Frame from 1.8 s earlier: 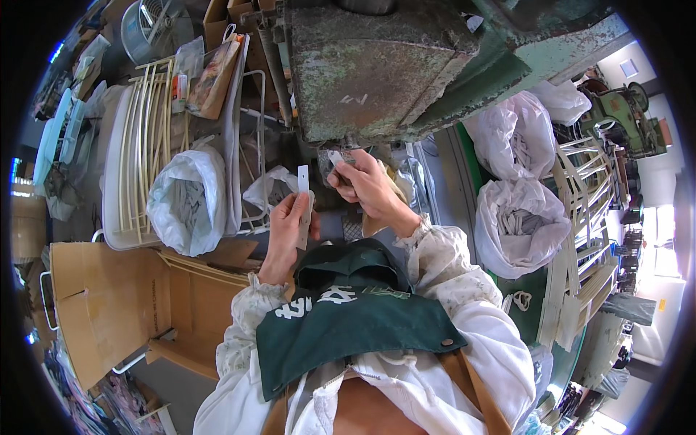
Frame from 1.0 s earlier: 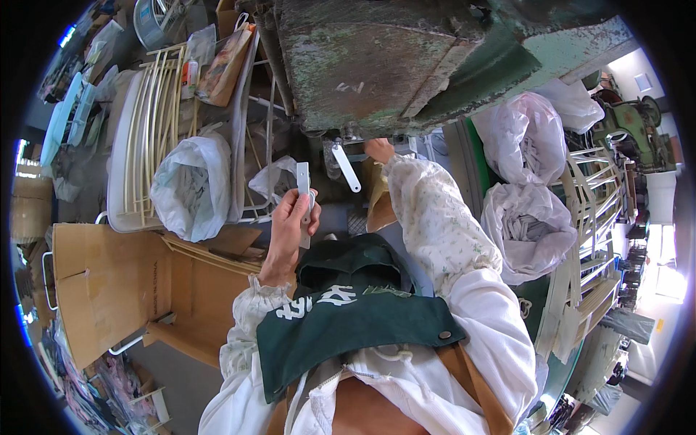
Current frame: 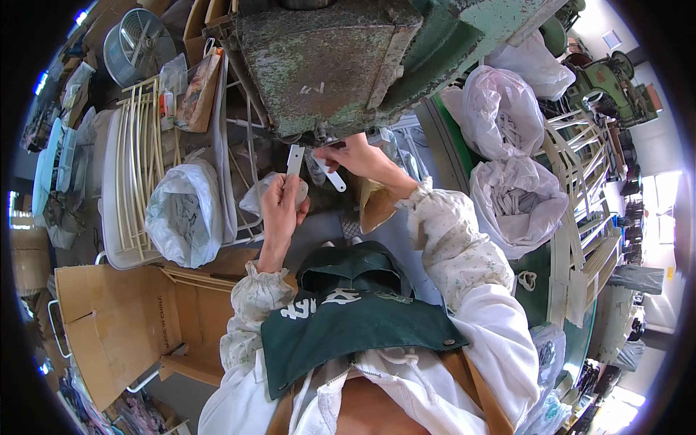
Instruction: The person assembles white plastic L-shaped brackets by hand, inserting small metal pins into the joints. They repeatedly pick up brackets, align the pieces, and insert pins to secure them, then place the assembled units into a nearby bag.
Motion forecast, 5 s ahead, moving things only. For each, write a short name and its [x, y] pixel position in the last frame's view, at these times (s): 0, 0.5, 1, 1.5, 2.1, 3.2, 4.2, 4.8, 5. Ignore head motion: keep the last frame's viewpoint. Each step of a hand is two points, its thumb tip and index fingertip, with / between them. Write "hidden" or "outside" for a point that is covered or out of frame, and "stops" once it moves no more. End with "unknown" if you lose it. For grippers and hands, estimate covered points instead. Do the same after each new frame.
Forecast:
white flat strip with holes: [332, 174] [333, 176] [334, 173] [493, 133] hidden hidden hidden hidden hidden
white notched bracket arm: [294, 165] [311, 170] [307, 169] [477, 114] hidden hidden hidden hidden hidden
white notched bracket arm: hidden hidden hidden [317, 255] [339, 254] [374, 238] [306, 169] [311, 222] [322, 236]
left hand: [295, 175]/[301, 189] [309, 172]/[316, 186] [305, 170]/[311, 186] [316, 246]/[329, 240] [340, 249]/[351, 252] [375, 228]/[386, 234] [324, 161]/[327, 168] [304, 217]/[317, 218] [320, 231]/[328, 231]
right hand: [317, 152]/[322, 154] [333, 179]/[337, 192] [334, 174]/[336, 187] [479, 130]/[471, 132] [500, 211]/[511, 204] [525, 210]/[523, 208] [341, 161]/[346, 166] [336, 147]/[333, 140] [337, 142]/[334, 135]

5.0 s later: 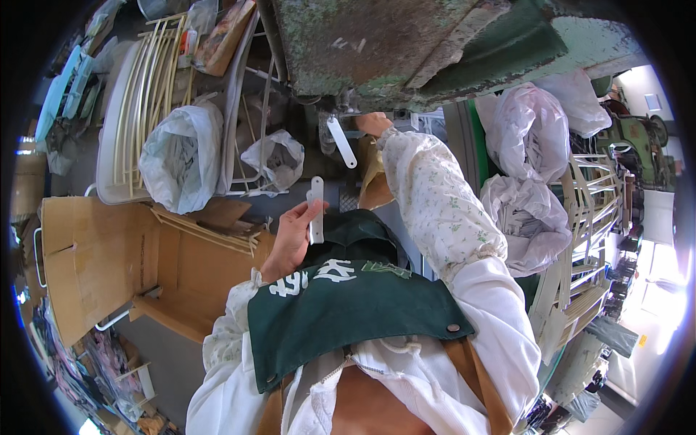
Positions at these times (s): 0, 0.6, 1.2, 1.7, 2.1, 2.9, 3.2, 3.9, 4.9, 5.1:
white flat strip with holes: [341, 142] [341, 142] [343, 147] [343, 147] [345, 148] [345, 145] [346, 141] [522, 131] hidden hidden
white notched bracket arm: [316, 209] [310, 230] [346, 240] [309, 137] [321, 135] [321, 135] [318, 134] [512, 109] hidden hidden
white flat strip with holes: hidden hidden hidden hidden hidden [369, 144] [373, 140] hidden [343, 140] [350, 146]
white notched bracket arm: hidden hidden hidden [295, 134] [310, 130] [295, 137] [293, 133] [253, 151] [293, 120] [315, 127]
left hand: [316, 204]/[324, 206] [311, 234]/[319, 228] [339, 255]/[338, 229] [302, 150]/[301, 147] [315, 137]/[309, 139] [313, 140]/[314, 149] [313, 138]/[312, 147] [260, 150]/[275, 162] [321, 120]/[324, 123] [337, 126]/[335, 136]
right hand: [353, 115]/[352, 107] [359, 114]/[359, 106] [343, 123]/[355, 133] [337, 119]/[348, 135] [346, 122]/[349, 133] [341, 159]/[346, 160] [350, 146]/[345, 156] [514, 140]/[506, 136] [346, 128]/[344, 148] [350, 135]/[344, 150]

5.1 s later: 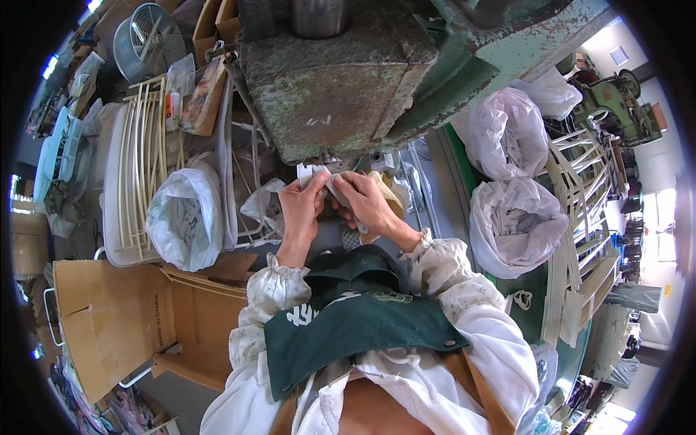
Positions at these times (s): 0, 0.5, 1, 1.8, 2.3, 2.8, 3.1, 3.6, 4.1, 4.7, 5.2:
white flat strip with holes: [338, 189] [327, 188] [327, 188] [327, 188] [327, 190] [331, 191] [331, 189] [331, 191] [326, 188] [331, 182] [358, 220]
white notched bracket arm: [304, 177] [306, 198] [299, 203] [292, 200] [300, 189] [308, 183] [305, 183] [310, 179] [304, 174] [302, 171] [329, 212]
white flat strip with holes: hidden hidden hidden hidden hidden [351, 183] [359, 188] [354, 192] [350, 188] [358, 183] [384, 234]
left hand: [324, 173]/[323, 182] [296, 189]/[319, 189] [298, 204]/[310, 191] [295, 204]/[303, 205] [295, 195]/[308, 196] [300, 186]/[307, 194] [298, 185]/[303, 195] [298, 185]/[302, 196] [290, 181]/[294, 189] [293, 175]/[297, 184] [313, 222]/[320, 221]
right hand: [337, 179]/[334, 193] [344, 153]/[342, 145] [337, 153]/[332, 141] [339, 162]/[341, 144] [318, 167]/[324, 153] [333, 193]/[335, 198] [338, 200]/[340, 204] [334, 201]/[335, 206] [332, 199]/[334, 206] [337, 194]/[338, 198] [369, 234]/[366, 223]

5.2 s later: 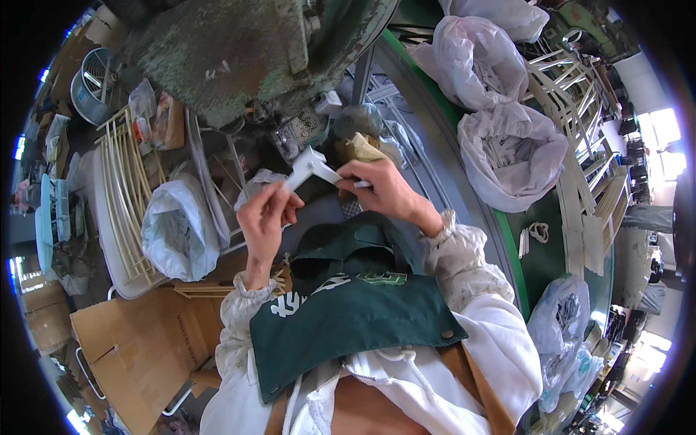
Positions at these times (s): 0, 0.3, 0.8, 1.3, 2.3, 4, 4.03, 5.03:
white flat strip with holes: [332, 176] [376, 197] [407, 205] [390, 220] [411, 206] [408, 210] [406, 210] [393, 214]
white notched bracket arm: [298, 175] [353, 221] [397, 249] [391, 265] [420, 234] [381, 171] [381, 172] [382, 182]
white flat strip with holes: [362, 184] [421, 199] [464, 207] [456, 230] [467, 217] [450, 219] [450, 221] [442, 230]
left hand: [284, 190]/[291, 187] [322, 210]/[334, 202] [361, 244]/[371, 243] [348, 268]/[357, 252] [383, 220]/[403, 220] [383, 220]/[375, 176] [379, 218]/[374, 176] [355, 186]/[373, 180]
right hand: [346, 187]/[340, 177] [391, 209]/[383, 195] [428, 226]/[435, 211] [431, 254]/[435, 248] [442, 237]/[453, 225] [414, 216]/[415, 196] [415, 218]/[414, 199] [413, 232]/[406, 209]

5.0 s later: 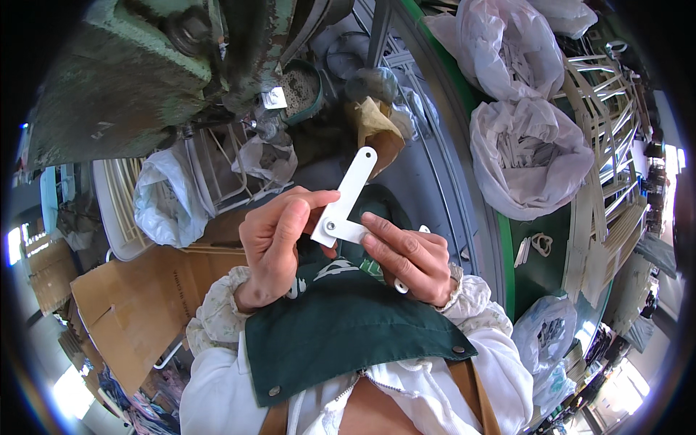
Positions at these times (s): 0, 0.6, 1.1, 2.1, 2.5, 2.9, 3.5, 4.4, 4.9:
white flat strip with holes: hidden hidden [274, 127] [293, 131] [293, 131] [293, 131] [277, 138] [272, 128] [280, 132]
white notched bracket arm: hidden hidden hidden hidden hidden hidden [253, 192] [237, 153] [250, 125]
white flat strip with holes: [411, 261] [351, 189] [312, 144] hidden hidden hidden hidden hidden hidden
left hand: [308, 204]/[335, 194] [324, 204]/[327, 176] [261, 146]/[276, 139] [178, 197]/[173, 194] [195, 193]/[188, 186] [152, 201]/[159, 200] [252, 189]/[257, 188] [236, 152]/[252, 148] [251, 128]/[264, 135]
right hand: [379, 254]/[371, 232] [541, 71]/[544, 71] [275, 126]/[273, 121] [326, 102]/[329, 92] [325, 94]/[326, 85] [317, 90]/[315, 81] [269, 123]/[267, 110] [274, 140]/[284, 146] [274, 138]/[283, 153]

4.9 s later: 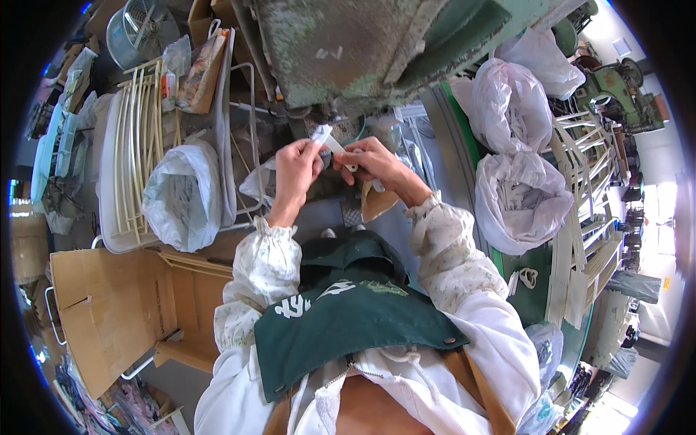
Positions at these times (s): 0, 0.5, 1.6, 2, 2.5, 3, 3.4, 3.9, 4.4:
white flat strip with holes: [339, 153] [340, 154] [345, 234] [349, 243] [367, 246] [392, 251] [402, 266] [395, 262] [391, 275]
white notched bracket arm: [316, 139] [314, 150] [312, 260] [319, 278] [353, 286] [381, 278] [384, 281] [389, 298] [384, 297]
white flat strip with holes: hidden hidden hidden [386, 255] [400, 231] [429, 237] [439, 241] [431, 245] [430, 244]
left hand: [318, 142]/[326, 152] [309, 158]/[313, 169] [288, 242]/[296, 234] [286, 261]/[299, 258] [312, 271]/[331, 264] [342, 253]/[364, 249] [353, 254]/[367, 251] [359, 277]/[379, 275] [342, 275]/[364, 272]
right hand: [337, 156]/[339, 171] [344, 160]/[342, 174] [343, 238]/[333, 228] [348, 264]/[354, 248] [385, 275]/[393, 269] [414, 277]/[420, 274] [413, 290]/[424, 291] [409, 292]/[417, 290] [414, 296]/[419, 289]

